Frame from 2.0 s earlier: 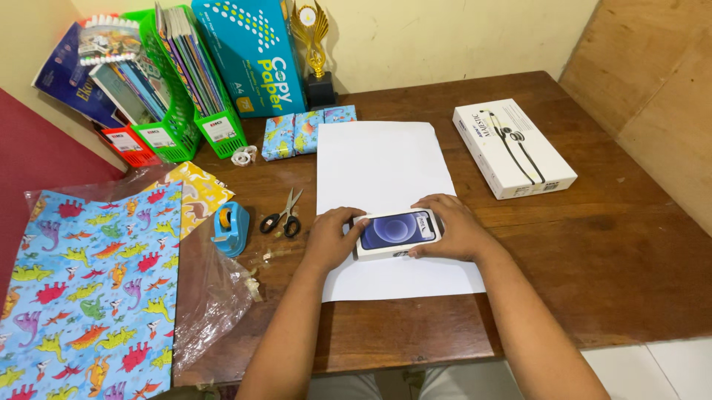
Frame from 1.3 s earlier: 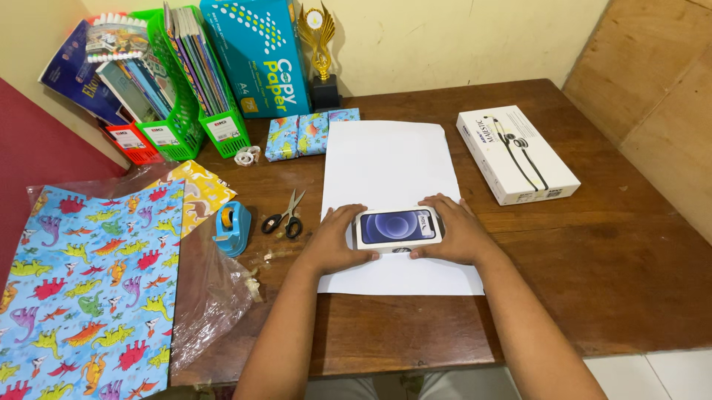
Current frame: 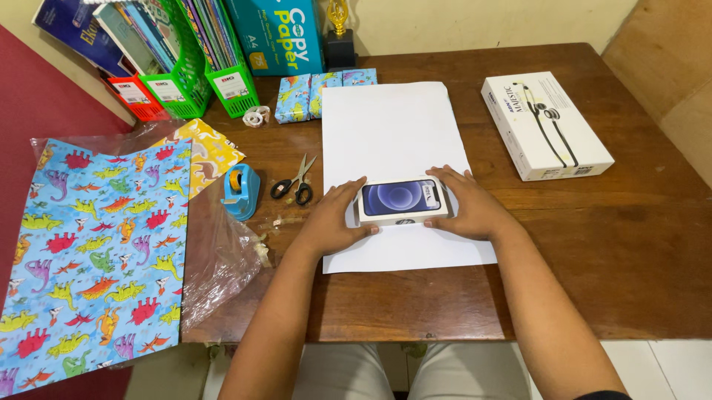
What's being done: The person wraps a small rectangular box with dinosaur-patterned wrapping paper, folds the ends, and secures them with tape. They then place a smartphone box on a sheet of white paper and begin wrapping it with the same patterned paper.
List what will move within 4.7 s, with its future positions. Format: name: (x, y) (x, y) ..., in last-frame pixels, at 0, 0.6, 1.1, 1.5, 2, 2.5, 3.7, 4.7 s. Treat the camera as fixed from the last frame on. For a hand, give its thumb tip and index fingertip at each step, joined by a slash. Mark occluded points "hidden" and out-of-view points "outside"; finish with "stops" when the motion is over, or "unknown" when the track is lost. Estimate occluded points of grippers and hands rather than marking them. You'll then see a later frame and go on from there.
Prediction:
left hand: (379, 233)/(364, 178) (400, 268)/(400, 220) (395, 278)/(394, 252) (397, 264)/(400, 253) (394, 230)/(392, 227) (392, 213)/(389, 213) (347, 201)/(346, 190) (340, 216)/(333, 192)
right hand: (426, 229)/(428, 171) (431, 228)/(430, 178) (423, 223)/(416, 199) (421, 221)/(414, 201) (502, 197)/(453, 172) (476, 236)/(450, 197) (465, 189)/(454, 162) (413, 200)/(418, 174)

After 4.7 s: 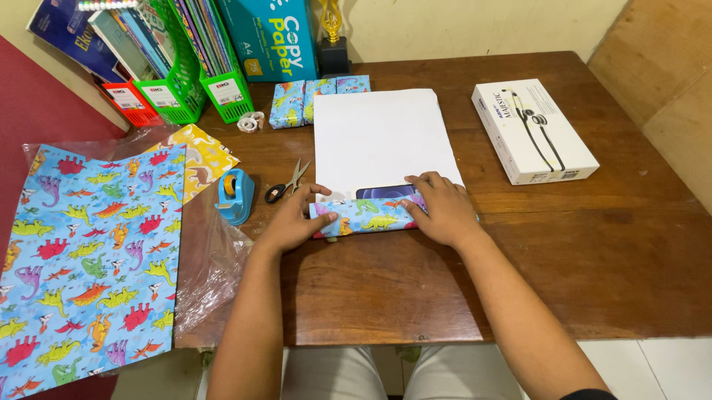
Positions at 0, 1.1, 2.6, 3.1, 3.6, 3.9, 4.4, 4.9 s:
left hand: (333, 220)/(326, 196) (311, 206)/(306, 195) (299, 190)/(298, 185) (368, 208)/(362, 194) (379, 212)/(375, 188) (379, 210)/(375, 187) (379, 212)/(376, 187) (360, 205)/(353, 186)
right hand: (405, 203)/(409, 178) (406, 202)/(411, 178) (406, 205)/(409, 181) (403, 212)/(407, 186) (427, 208)/(427, 180) (468, 191)/(466, 171) (400, 206)/(409, 181) (403, 205)/(410, 184)

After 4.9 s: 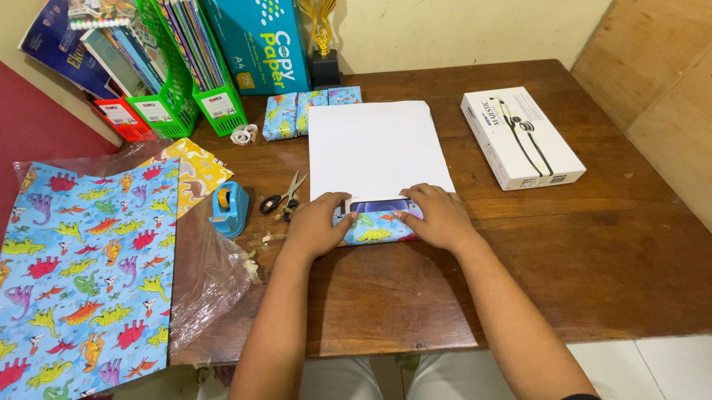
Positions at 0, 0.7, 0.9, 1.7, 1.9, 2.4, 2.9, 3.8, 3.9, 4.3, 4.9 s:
left hand: (354, 216)/(347, 197) (350, 215)/(348, 200) (350, 215)/(347, 200) (352, 213)/(349, 201) (348, 215)/(345, 202) (345, 215)/(344, 199) (348, 214)/(346, 199) (347, 214)/(348, 198) (347, 214)/(347, 198) (338, 196)/(343, 183) (197, 208)/(194, 206)
right hand: (397, 215)/(404, 193) (406, 216)/(407, 197) (412, 215)/(411, 195) (404, 218)/(382, 188) (353, 216)/(357, 178) (353, 209)/(371, 176) (403, 219)/(409, 188) (420, 221)/(416, 194) (421, 221)/(417, 194) (432, 206)/(428, 183) (272, 218)/(270, 195)

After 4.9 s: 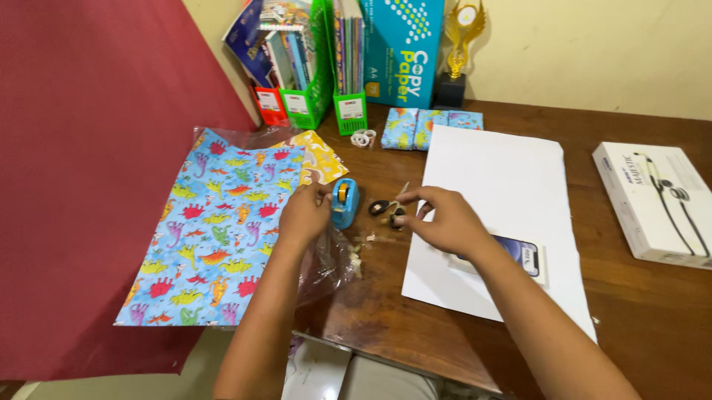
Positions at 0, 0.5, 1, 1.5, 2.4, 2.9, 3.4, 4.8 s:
piece of clear tape: hidden hidden hidden (324, 221) (330, 229) (367, 224) (452, 234) (487, 245)
left hand: (329, 196)/(325, 194) (334, 199)/(325, 203) (330, 200)/(323, 205) (327, 223)/(327, 231) (331, 236)/(331, 240) (366, 228)/(366, 229) (452, 240)/(449, 235) (489, 246)/(484, 245)
right hand: (399, 222)/(400, 201) (340, 215)/(335, 193) (344, 213)/(331, 191) (332, 210)/(331, 195) (338, 215)/(334, 197) (380, 200)/(374, 216) (459, 226)/(459, 226) (489, 248)/(504, 230)

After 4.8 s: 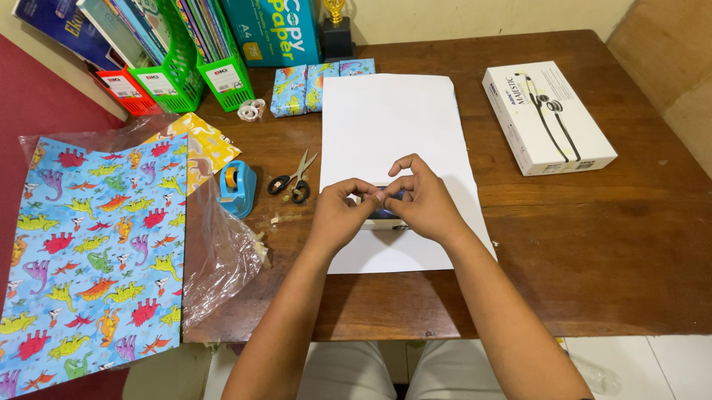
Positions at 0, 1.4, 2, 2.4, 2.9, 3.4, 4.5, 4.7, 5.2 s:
smartphone box: (392, 207) (395, 196) (403, 190) (406, 189) (406, 189) (398, 191) (409, 193) stops
dinosaur wrapping sheet with white back: (396, 164) (392, 151) stops
piece of clear tape: (379, 197) (377, 183) (395, 192) (393, 191) (389, 185) (385, 182) (399, 190) stops
left hand: (382, 197)/(379, 197) (381, 190)/(376, 185) (395, 195)/(392, 181) (393, 194)/(392, 179) (388, 192)/(389, 178) (387, 188)/(386, 175) (401, 192)/(398, 187) (400, 193)/(396, 188) (403, 200)/(397, 191)
right hand: (381, 199)/(392, 177) (405, 213)/(404, 199) (414, 212)/(422, 179) (458, 221)/(443, 207) (466, 169)/(466, 154) (402, 194)/(403, 181) (399, 212)/(399, 181) (406, 204)/(401, 170) (410, 204)/(408, 178)

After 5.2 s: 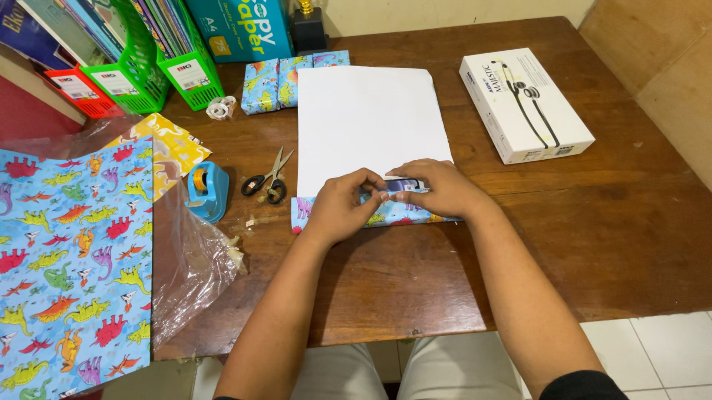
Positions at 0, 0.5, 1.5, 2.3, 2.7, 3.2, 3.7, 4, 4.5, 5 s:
piece of clear tape: (384, 192) (380, 191) (377, 184) (372, 181) (371, 178) (378, 192) (376, 191) (377, 194) (374, 184) (375, 184)
left hand: (386, 197)/(380, 188) (382, 195)/(377, 184) (378, 185)/(373, 183) (373, 181)/(367, 182) (372, 180)/(369, 176) (382, 203)/(377, 192) (378, 198)/(373, 186) (381, 201)/(376, 188) (375, 182)/(369, 184) (376, 186)/(371, 187)

